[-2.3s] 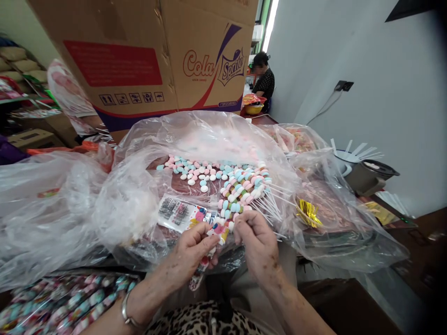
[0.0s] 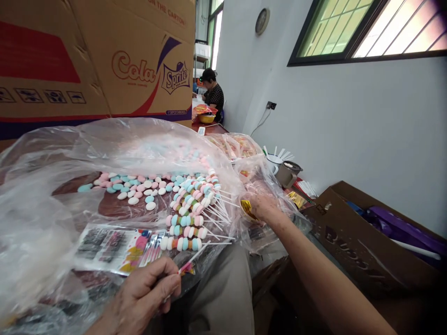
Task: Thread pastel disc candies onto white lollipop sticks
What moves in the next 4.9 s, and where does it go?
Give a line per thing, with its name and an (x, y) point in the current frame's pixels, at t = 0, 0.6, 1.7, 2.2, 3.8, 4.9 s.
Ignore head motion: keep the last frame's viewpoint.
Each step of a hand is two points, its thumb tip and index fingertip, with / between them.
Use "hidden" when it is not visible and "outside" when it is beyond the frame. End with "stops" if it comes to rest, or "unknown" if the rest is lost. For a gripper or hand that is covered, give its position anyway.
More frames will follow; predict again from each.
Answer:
candy skewer in printed wrapper: (166, 296) (154, 310) (163, 301) (151, 302) (131, 259) hidden
gold twist tie: hidden hidden (191, 252) hidden (132, 280) hidden
left hand: (185, 272)/(177, 293) (186, 271)/(174, 293) (183, 257)/(179, 274) (176, 252)/(166, 264) (105, 252)/(135, 264) unknown
right hand: (251, 210)/(250, 207) (257, 203)/(254, 207) (193, 254)/(188, 266) (176, 258)/(176, 272) (146, 272)/(141, 290) (147, 228)/(140, 232)

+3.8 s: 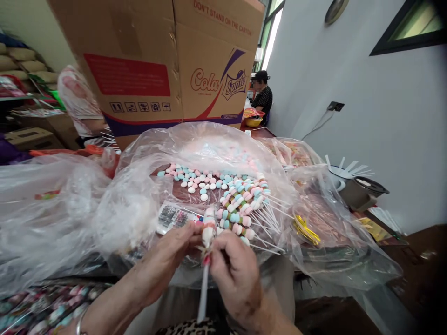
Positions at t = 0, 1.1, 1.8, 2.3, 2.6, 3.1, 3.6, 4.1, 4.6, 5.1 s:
clear printed candy wrapper: hidden (183, 225) (194, 242) (212, 242) (210, 248) (206, 247) (202, 247) (193, 242) (190, 248) (194, 251)
pastel candy skewer on white stick: hidden hidden hidden hidden hidden hidden hidden (236, 222) (230, 239) (227, 242)
right hand: (217, 249)/(214, 262) (203, 214)/(197, 216) (214, 228)/(214, 238) (226, 232)/(233, 254) (260, 224)/(255, 227) (257, 228)/(254, 232) (260, 225)/(257, 230) (268, 228)/(258, 226) (264, 238)/(252, 236) (261, 237)/(251, 236)

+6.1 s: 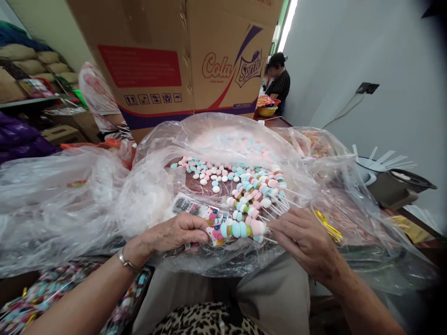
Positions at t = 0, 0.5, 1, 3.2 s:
pastel candy skewer on white stick: (241, 229) (240, 234) (239, 237) (256, 252)
left hand: (210, 239)/(203, 247) (210, 240)/(203, 248) (218, 253)/(223, 251) (202, 285)/(198, 293)
right hand: (272, 227)/(266, 230) (273, 229)/(267, 232) (268, 230)/(265, 242) (284, 250)/(281, 257)

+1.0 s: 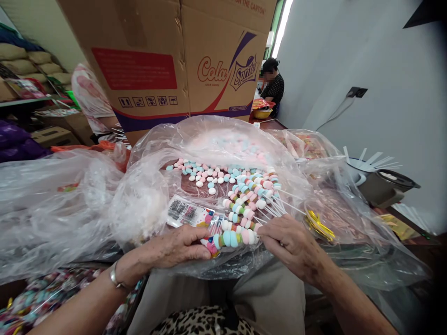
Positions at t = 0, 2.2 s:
pastel candy skewer on white stick: (235, 239) (252, 254)
left hand: (214, 256)/(218, 253) (198, 289)/(194, 298)
right hand: (263, 232)/(260, 244) (278, 251)/(276, 258)

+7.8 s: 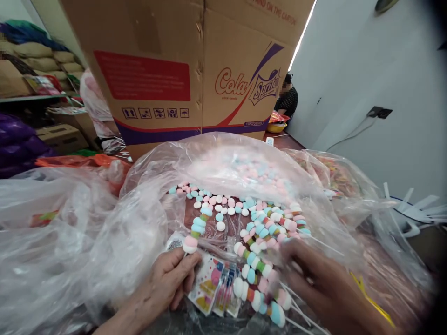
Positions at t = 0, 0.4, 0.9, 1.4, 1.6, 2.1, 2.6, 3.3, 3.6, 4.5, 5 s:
clear printed candy wrapper: hidden (224, 228) (224, 228) (224, 228) (224, 228) (224, 228) (224, 228) (224, 228) (224, 228) (233, 240) (237, 247)
pastel candy skewer on white stick: (198, 228) (198, 229) (225, 251) (228, 256) (228, 256) (227, 256) (227, 256) (229, 255) (233, 254) (247, 216) (286, 217)
pink disc candy: hidden (242, 223) (245, 224) (242, 232) (240, 233) (241, 233) (241, 235) (239, 237) (240, 236) (233, 201) (281, 192)
left hand: (200, 252)/(192, 277) (200, 252)/(205, 266) (221, 272)/(212, 307) (221, 275)/(210, 313) (222, 277)/(214, 312) (221, 277)/(213, 310) (221, 278)/(210, 309) (223, 274)/(216, 309) (234, 270)/(228, 308) (254, 249)/(258, 238) (236, 238)/(241, 242)

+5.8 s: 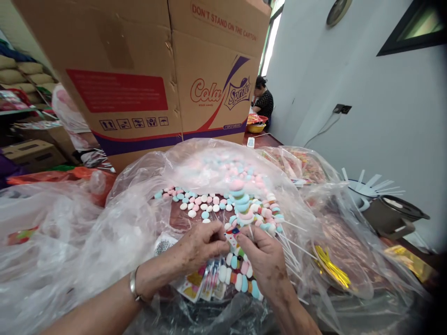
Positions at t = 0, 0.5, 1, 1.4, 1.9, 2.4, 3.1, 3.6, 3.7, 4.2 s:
clear printed candy wrapper: (222, 244) (215, 249) (199, 246) (201, 249) (194, 252) (199, 250) (204, 257) (204, 254) (204, 252) (204, 250)
pastel candy skewer on white stick: (242, 205) (234, 209) (242, 226) (245, 231) (244, 233) (239, 238) (243, 243) (248, 243) (247, 243) (241, 243)
pink disc candy: (237, 185) (229, 190) (223, 217) (226, 220) (223, 226) (216, 235) (221, 242) (225, 241) (224, 241) (219, 241)
left hand: (227, 244)/(221, 248) (218, 244)/(211, 255) (201, 240)/(199, 251) (203, 238)/(197, 243) (203, 242)/(199, 255) (203, 241)/(201, 257) (207, 260)/(203, 255) (204, 247)/(199, 258) (203, 245)/(199, 260) (202, 242)/(198, 257)
right hand: (236, 234)/(237, 243) (228, 235)/(232, 252) (269, 248)/(258, 242) (271, 253)/(262, 251) (276, 250)/(264, 250) (278, 249)/(263, 246) (287, 250)/(271, 243) (292, 254)/(277, 247) (291, 253)/(276, 248) (285, 254)/(268, 246)

